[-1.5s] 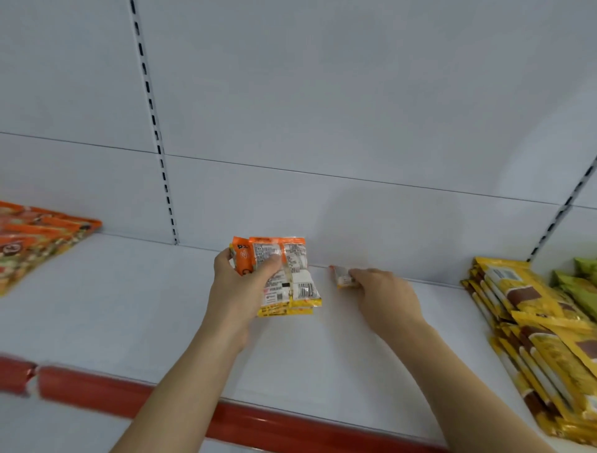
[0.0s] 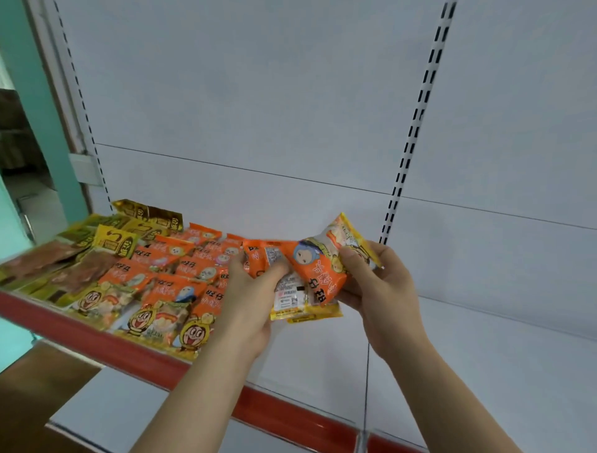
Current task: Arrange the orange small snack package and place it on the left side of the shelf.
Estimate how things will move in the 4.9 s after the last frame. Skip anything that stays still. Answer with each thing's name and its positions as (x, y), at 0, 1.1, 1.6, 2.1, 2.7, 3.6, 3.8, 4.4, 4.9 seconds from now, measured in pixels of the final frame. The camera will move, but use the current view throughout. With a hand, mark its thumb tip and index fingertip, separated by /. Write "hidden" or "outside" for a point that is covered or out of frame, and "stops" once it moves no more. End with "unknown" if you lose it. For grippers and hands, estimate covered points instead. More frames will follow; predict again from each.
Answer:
bunch of orange snack packets: (285, 285) (253, 242) (257, 244) (245, 236) (246, 242) (256, 237) (261, 245) (251, 234) (236, 229)
small orange snack packet: (331, 257) (284, 239) (273, 263) (314, 252) (306, 266) (280, 256) (272, 253) stops
small orange snack packet: hidden hidden hidden hidden hidden (303, 244) (323, 236) (288, 251) (337, 258)
left hand: (292, 261)/(263, 245) (284, 246)/(259, 218) (278, 241)/(268, 221) (254, 224)/(247, 215) (256, 230)/(249, 220) (278, 235)/(271, 223) (268, 246)/(260, 230) (271, 228)/(262, 217) (238, 221)/(227, 211)
right hand: (346, 247)/(349, 246) (312, 249)/(313, 268) (288, 262)/(301, 218) (328, 262)/(335, 238) (312, 276)/(327, 262) (312, 236)/(317, 244) (332, 232)/(343, 233) (277, 257)/(301, 227) (320, 261)/(349, 234)

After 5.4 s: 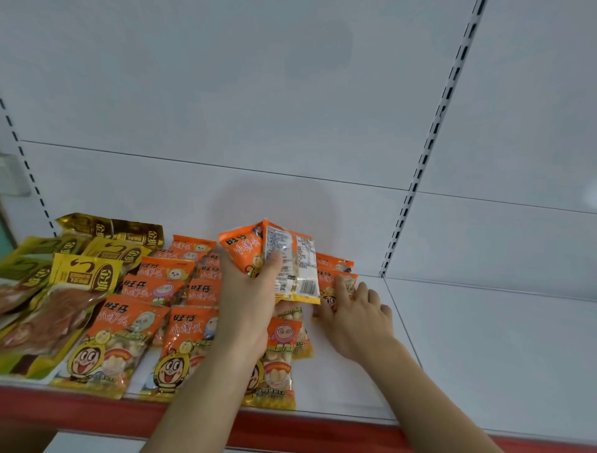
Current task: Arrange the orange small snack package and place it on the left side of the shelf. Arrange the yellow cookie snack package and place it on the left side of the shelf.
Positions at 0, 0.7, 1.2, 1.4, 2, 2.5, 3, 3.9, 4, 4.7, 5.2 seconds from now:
bunch of orange snack packets: (275, 262) (283, 256) (299, 279) (285, 289) (304, 298) (295, 295) (295, 296) (337, 312) (341, 315) (335, 365) (334, 363)
small orange snack packet: hidden (327, 284) (428, 307) (417, 317) (367, 340) stops
small orange snack packet: hidden hidden hidden hidden hidden (382, 301) (342, 329) (351, 374) stops
left hand: (277, 251)/(258, 237) (300, 247)/(304, 241) (305, 253)/(296, 248) (285, 267)/(285, 262) (311, 279)/(307, 274) (281, 281)/(292, 271) (275, 280)/(288, 272) (323, 293)/(326, 266) (330, 301)/(338, 274) (332, 350)/(309, 293) (445, 375)/(400, 317)
right hand: (319, 295)/(344, 273) (318, 288)/(317, 278) (359, 301)/(370, 258) (363, 303)/(379, 271) (350, 290)/(339, 301) (390, 298)/(398, 264) (331, 336)/(345, 299) (367, 319)/(360, 295) (351, 324)/(354, 287) (342, 377)/(347, 338) (474, 412)/(481, 364)

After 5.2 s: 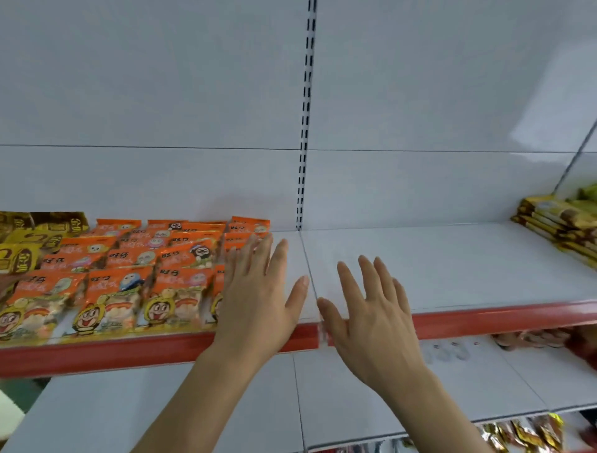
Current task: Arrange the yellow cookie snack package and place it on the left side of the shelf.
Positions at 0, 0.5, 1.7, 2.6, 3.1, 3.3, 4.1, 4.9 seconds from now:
stack of yellow wafer roll packets: (580, 234) (580, 234) (567, 260) (536, 251) (451, 262) (407, 264) (276, 244) (291, 240)
yellow wafer roll packet: hidden hidden hidden hidden (521, 226) (466, 240) (338, 223) (327, 236)
left hand: (302, 275)/(280, 245) (569, 288)/(513, 252) outside/(585, 243) outside/(578, 229) (513, 233)/(478, 237) (465, 226)/(439, 237) (295, 218)/(276, 215) (286, 214)/(271, 209)
right hand: (325, 297)/(344, 269) (589, 312)/(581, 278) outside outside (540, 235)/(544, 225) (518, 243)/(490, 236) (350, 224)/(348, 203) (336, 222)/(328, 232)

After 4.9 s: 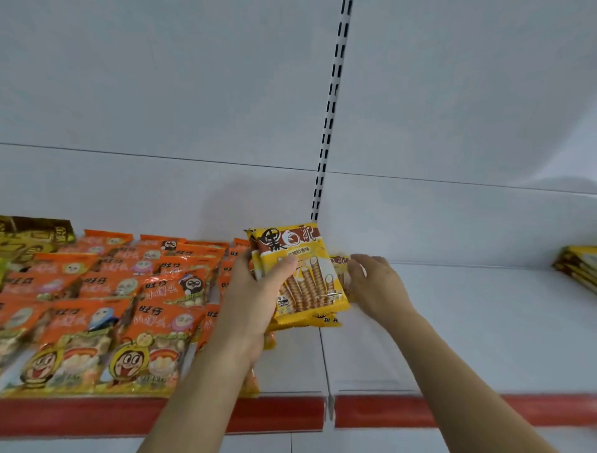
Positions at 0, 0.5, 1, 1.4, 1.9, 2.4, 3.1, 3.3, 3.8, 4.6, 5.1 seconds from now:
stack of yellow wafer roll packets: (298, 274) (306, 278) (295, 276) (302, 277) (307, 280) (290, 273) (314, 280) (316, 283) (297, 262) (320, 264) (352, 256)
yellow wafer roll packet: (341, 273) (334, 271) (323, 268) stops
yellow wafer roll packet: hidden (353, 266) (340, 266) (336, 270) (335, 284) (333, 298) hidden hidden hidden hidden hidden
yellow wafer roll packet: hidden hidden hidden hidden (340, 258) (333, 264) (356, 286) hidden hidden hidden hidden
yellow wafer roll packet: hidden hidden hidden hidden hidden hidden (360, 251) (341, 254) (350, 252) (347, 265) (352, 272)
left hand: (296, 254)/(279, 242) (320, 267)/(305, 243) (296, 266)/(277, 249) (300, 266)/(279, 250) (306, 267)/(306, 245) (282, 259)/(258, 240) (316, 262)/(286, 241) (322, 254)/(292, 231) (280, 247)/(270, 224) (299, 252)/(303, 232) (321, 242)/(324, 229)
right hand: (354, 261)/(342, 270) (365, 259)/(366, 261) (350, 262)/(347, 241) (342, 259)/(339, 261) (366, 256)/(370, 255) (340, 261)/(339, 263) (381, 241)/(391, 224) (364, 256)/(383, 232) (372, 250)/(365, 229) (341, 244)/(334, 240) (375, 265)/(366, 248)

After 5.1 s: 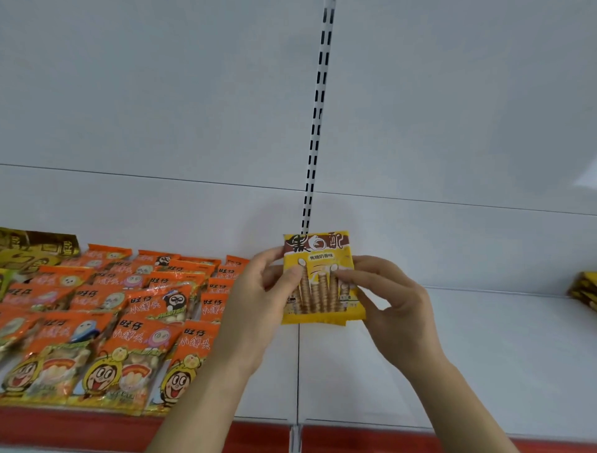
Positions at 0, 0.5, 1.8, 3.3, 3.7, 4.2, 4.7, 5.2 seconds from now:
stack of yellow wafer roll packets: (320, 277) (334, 267) (336, 270) hidden (324, 269) stops
stack of yellow wafer roll packets: (585, 290) (585, 290) (585, 290) outside outside outside outside (444, 390)
yellow wafer roll packet: hidden hidden hidden hidden hidden hidden (596, 352) (421, 337)
left hand: (295, 263)/(299, 249) (316, 262)/(307, 238) (345, 277)/(330, 253) outside outside outside/(586, 314) (457, 374)/(429, 367) (371, 324)/(358, 308)
right hand: (351, 287)/(339, 270) (353, 257)/(356, 239) (380, 280)/(397, 255) outside outside outside (570, 365)/(594, 362) (450, 369)/(425, 315)

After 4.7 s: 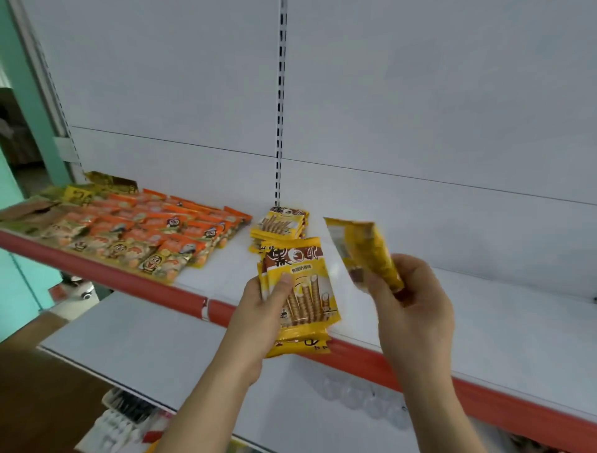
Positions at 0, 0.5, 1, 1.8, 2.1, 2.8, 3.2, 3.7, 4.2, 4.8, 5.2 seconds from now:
stack of yellow wafer roll packets: (298, 294) (256, 261) (187, 232) (155, 223) (165, 230) (174, 234) (164, 227) (160, 230) (172, 230) (163, 209) (183, 219)
yellow wafer roll packet: (364, 254) (279, 243) (240, 265) (238, 267) (245, 276) (195, 276) stops
yellow wafer roll packet: hidden hidden hidden hidden hidden (257, 232) (243, 267) (223, 267) (198, 268) stops
yellow wafer roll packet: hidden hidden hidden hidden hidden hidden hidden (220, 242) (245, 257) (234, 263) (225, 267)
yellow wafer roll packet: hidden hidden hidden hidden hidden hidden hidden hidden hidden (224, 248) (231, 228)
left hand: (287, 265)/(287, 269) (254, 233)/(257, 227) (224, 233)/(229, 226) (184, 219)/(189, 216) (194, 227)/(202, 229) (205, 231)/(207, 227) (190, 222)/(186, 217) (203, 223)/(212, 218) (186, 216)/(187, 211) (203, 220)/(209, 200) (217, 218)/(209, 196)
right hand: (366, 272)/(375, 267) (283, 261)/(291, 233) (270, 251)/(255, 239) (260, 262)/(261, 248) (248, 270)/(257, 262) (278, 238)/(296, 222) (255, 269)/(258, 271) (232, 242)/(242, 235) (248, 257)/(263, 245) (242, 232)/(255, 206) (240, 238)/(268, 235)

